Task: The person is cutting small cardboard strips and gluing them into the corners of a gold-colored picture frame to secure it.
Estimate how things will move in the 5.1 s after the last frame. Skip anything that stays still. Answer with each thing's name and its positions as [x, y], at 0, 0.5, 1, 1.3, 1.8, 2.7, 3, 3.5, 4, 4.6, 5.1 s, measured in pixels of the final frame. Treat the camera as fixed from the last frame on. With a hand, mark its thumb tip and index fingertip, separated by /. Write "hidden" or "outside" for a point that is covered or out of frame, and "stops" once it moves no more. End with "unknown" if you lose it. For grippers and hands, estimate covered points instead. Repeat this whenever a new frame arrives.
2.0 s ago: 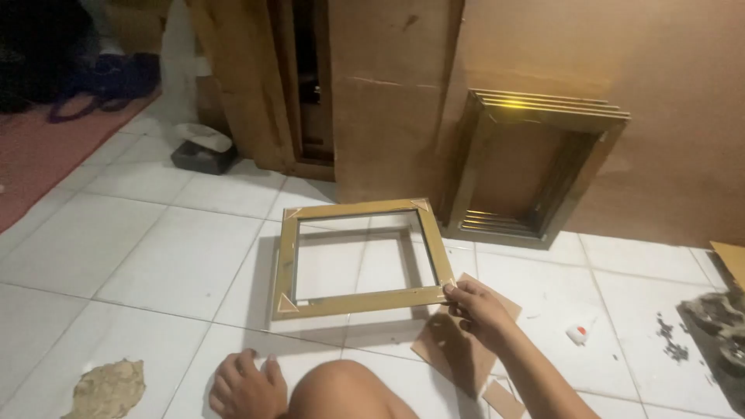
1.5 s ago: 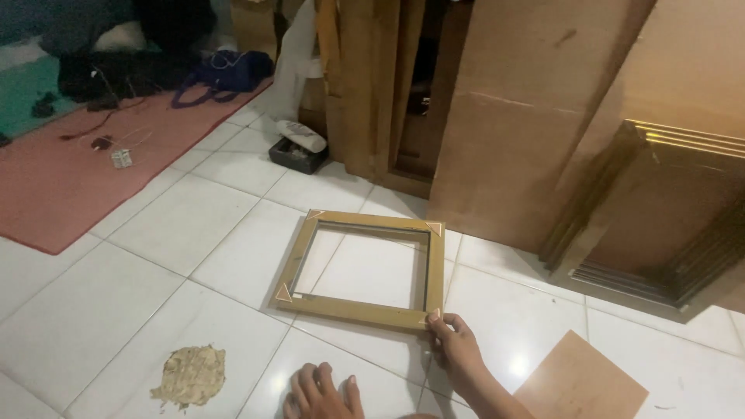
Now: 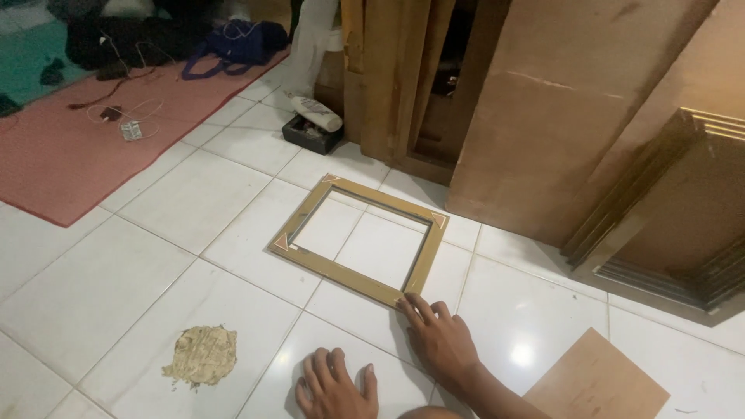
rectangular brown cardboard sheet: [595, 392] [595, 392] outside [615, 412] outside outside outside [563, 412] stops
left hand: [366, 371]/[337, 355] [364, 371]/[329, 359] outside outside outside outside outside outside outside outside outside
right hand: [415, 331]/[402, 298] outside/[600, 415] outside outside outside outside outside outside outside outside outside

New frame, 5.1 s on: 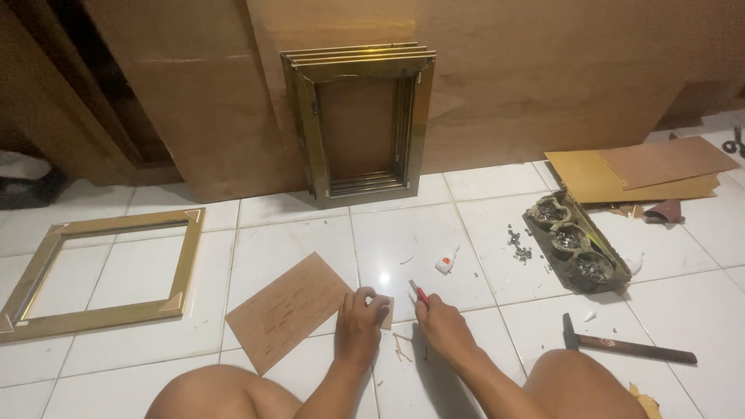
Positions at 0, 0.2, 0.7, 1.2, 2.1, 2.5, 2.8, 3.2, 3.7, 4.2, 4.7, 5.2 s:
rectangular brown cardboard sheet: [291, 311] [291, 311] [291, 311] [291, 311] [291, 311] [291, 311] [291, 311] [291, 311] [317, 307] [344, 292] [335, 293] [335, 293]
red utility knife: [424, 299] [424, 301] [413, 303] [406, 304] [411, 311] [422, 300] [402, 337] [436, 303] [405, 299] [413, 293] [375, 261] [372, 261]
small brown cardboard piece: [384, 311] [392, 310] [394, 304] [397, 301] [393, 319] [371, 319] [347, 302] [398, 299] [393, 315] [387, 332] stops
small square cardboard offcut: hidden hidden hidden hidden hidden [409, 314] [391, 368] [385, 374] stops
left hand: [380, 312]/[387, 306] [392, 325]/[388, 311] [385, 316]/[383, 313] [393, 312]/[388, 312] [385, 327]/[391, 321] [371, 318]/[373, 320] [346, 310]/[336, 300] [387, 306]/[392, 292] [344, 319]/[334, 284] [378, 312]/[363, 270] [371, 313]/[359, 272] [365, 313]/[359, 272]
right hand: [420, 302]/[424, 316] [423, 305]/[427, 317] [412, 310]/[418, 320] [406, 313]/[415, 322] [408, 331]/[408, 331] [407, 318]/[416, 322] [397, 353]/[410, 353] [428, 308]/[433, 318] [399, 311]/[406, 307] [411, 298]/[410, 312] [373, 267]/[379, 277] [371, 273]/[380, 280]

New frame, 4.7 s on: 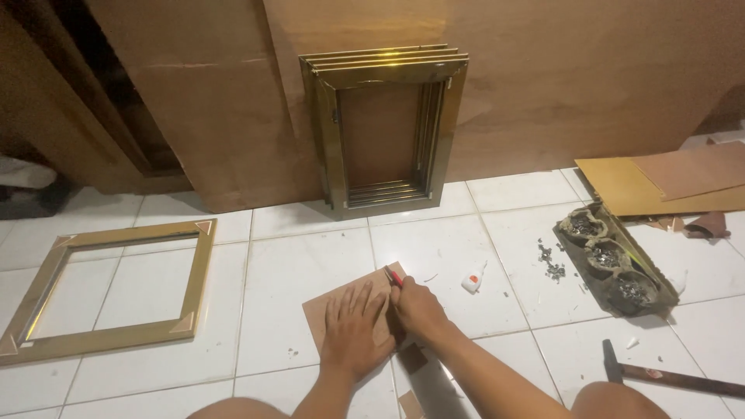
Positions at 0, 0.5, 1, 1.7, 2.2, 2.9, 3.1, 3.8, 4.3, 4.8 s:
rectangular brown cardboard sheet: [355, 320] [355, 320] [355, 320] [367, 318] [380, 314] [340, 313] [300, 325] [304, 336] stops
red utility knife: [398, 280] [393, 279] [414, 309] [441, 313] [464, 326] [478, 314] [497, 323] [441, 327] [418, 325] [416, 325]
small brown cardboard piece: [412, 358] [412, 358] [412, 358] [412, 358] [412, 358] [412, 358] [412, 358] [411, 328] [406, 323] [405, 324]
long narrow cardboard strip: hidden hidden hidden hidden hidden [450, 304] [464, 323] [473, 332] stops
left hand: [395, 338]/[381, 293] [389, 339]/[382, 293] [402, 333]/[380, 295] [368, 330]/[348, 300] [347, 312]/[324, 321] [314, 333]/[310, 321] [282, 339]/[247, 358] [401, 343]/[403, 343] [403, 332]/[402, 335] [403, 332]/[404, 333]
right hand: [396, 288]/[402, 298] [393, 293]/[402, 300] [413, 321]/[422, 329] [427, 327]/[443, 336] [447, 320]/[441, 315] [466, 332]/[470, 321] [498, 352]/[488, 336] [439, 333]/[440, 340] [419, 336]/[426, 344] [416, 339]/[424, 342]

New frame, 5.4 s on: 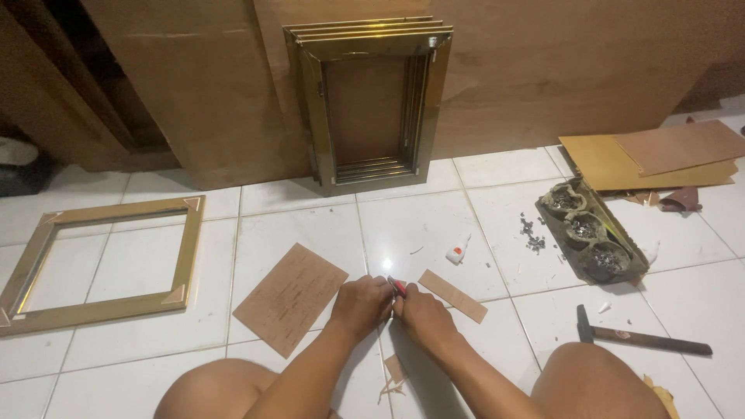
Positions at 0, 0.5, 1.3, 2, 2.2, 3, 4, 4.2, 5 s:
red utility knife: [399, 287] [401, 291] [436, 289] [410, 286] [408, 288] [425, 315] [427, 320] [424, 313] [448, 294]
small brown cardboard piece: [391, 287] [396, 288] [398, 280] [399, 282] [402, 281] [401, 285] [398, 332] [399, 320] [420, 308]
left hand: [389, 297]/[386, 295] [384, 297]/[390, 293] [389, 293]/[397, 277] [388, 290]/[392, 292] [391, 290]/[390, 293] [390, 292]/[387, 294] [403, 342]/[396, 326] [402, 330]/[397, 321] [408, 312]/[416, 304]
right hand: [401, 301]/[408, 304] [403, 303]/[413, 312] [436, 299]/[435, 309] [411, 295]/[418, 304] [408, 295]/[415, 305] [432, 329]/[436, 331] [407, 342]/[421, 351] [405, 328]/[414, 337] [433, 305]/[437, 305]

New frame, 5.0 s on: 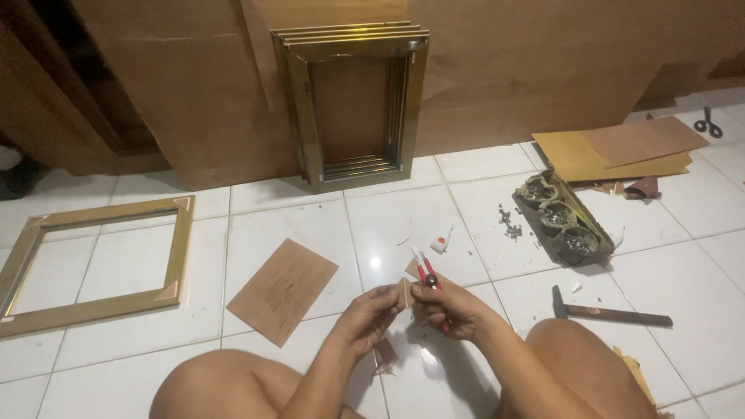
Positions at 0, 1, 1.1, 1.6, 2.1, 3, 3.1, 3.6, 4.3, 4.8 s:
red utility knife: [428, 276] [396, 308] [396, 308] [418, 289] [413, 288] [396, 313] [395, 312] [395, 313] [392, 311] [388, 306]
small brown cardboard piece: [404, 293] [376, 296] [376, 297] [379, 296] [384, 298] [368, 295] stops
left hand: [393, 296]/[400, 289] [370, 300]/[374, 297] [371, 300]/[373, 296] [376, 300]/[374, 298] [387, 297]/[394, 307] [357, 292]/[371, 307] stops
right hand: [415, 287]/[419, 288] [397, 316]/[408, 321] [398, 318]/[408, 321] [403, 298]/[401, 301] [394, 309]/[397, 306] [392, 315]/[405, 324] [392, 315]/[404, 324] [392, 315]/[406, 326] [387, 311]/[400, 325] [387, 309]/[404, 321]

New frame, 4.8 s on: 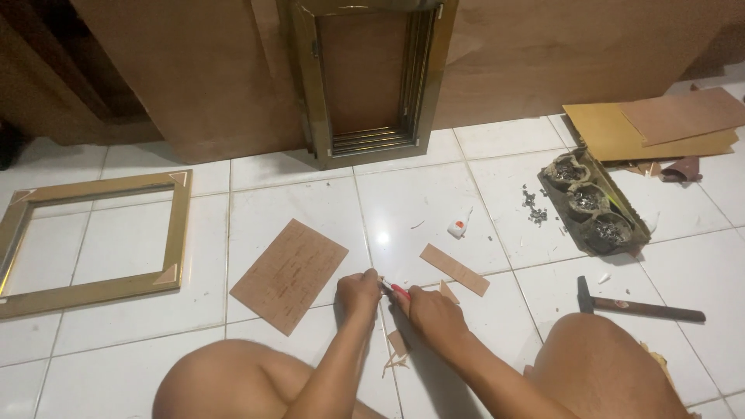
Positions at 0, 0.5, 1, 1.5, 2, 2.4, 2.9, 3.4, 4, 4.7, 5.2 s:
red utility knife: [399, 292] [401, 298] [396, 293] [432, 279] [415, 307] [412, 306] [409, 306] [405, 302] [401, 286] [437, 278] [447, 279]
small brown cardboard piece: [380, 279] [379, 280] [381, 281] [399, 294] [385, 294] [382, 289] [382, 290] [380, 289] [383, 289] [414, 298] [407, 294]
left hand: [369, 274]/[382, 289] [369, 274]/[381, 293] [369, 276]/[383, 293] [398, 284]/[398, 301] [381, 290]/[388, 302] [371, 289]/[387, 299] [372, 287]/[387, 301] [370, 288]/[384, 297] [377, 285]/[384, 298] [405, 292]/[406, 312] [403, 290]/[399, 311]
right hand: [399, 296]/[416, 308] [399, 297]/[412, 318] [395, 294]/[413, 316] [412, 288]/[412, 305] [407, 307]/[422, 329] [403, 308]/[423, 323] [401, 307]/[424, 325] [399, 304]/[421, 318] [405, 283]/[416, 316] [426, 292]/[424, 305] [428, 305]/[429, 291]

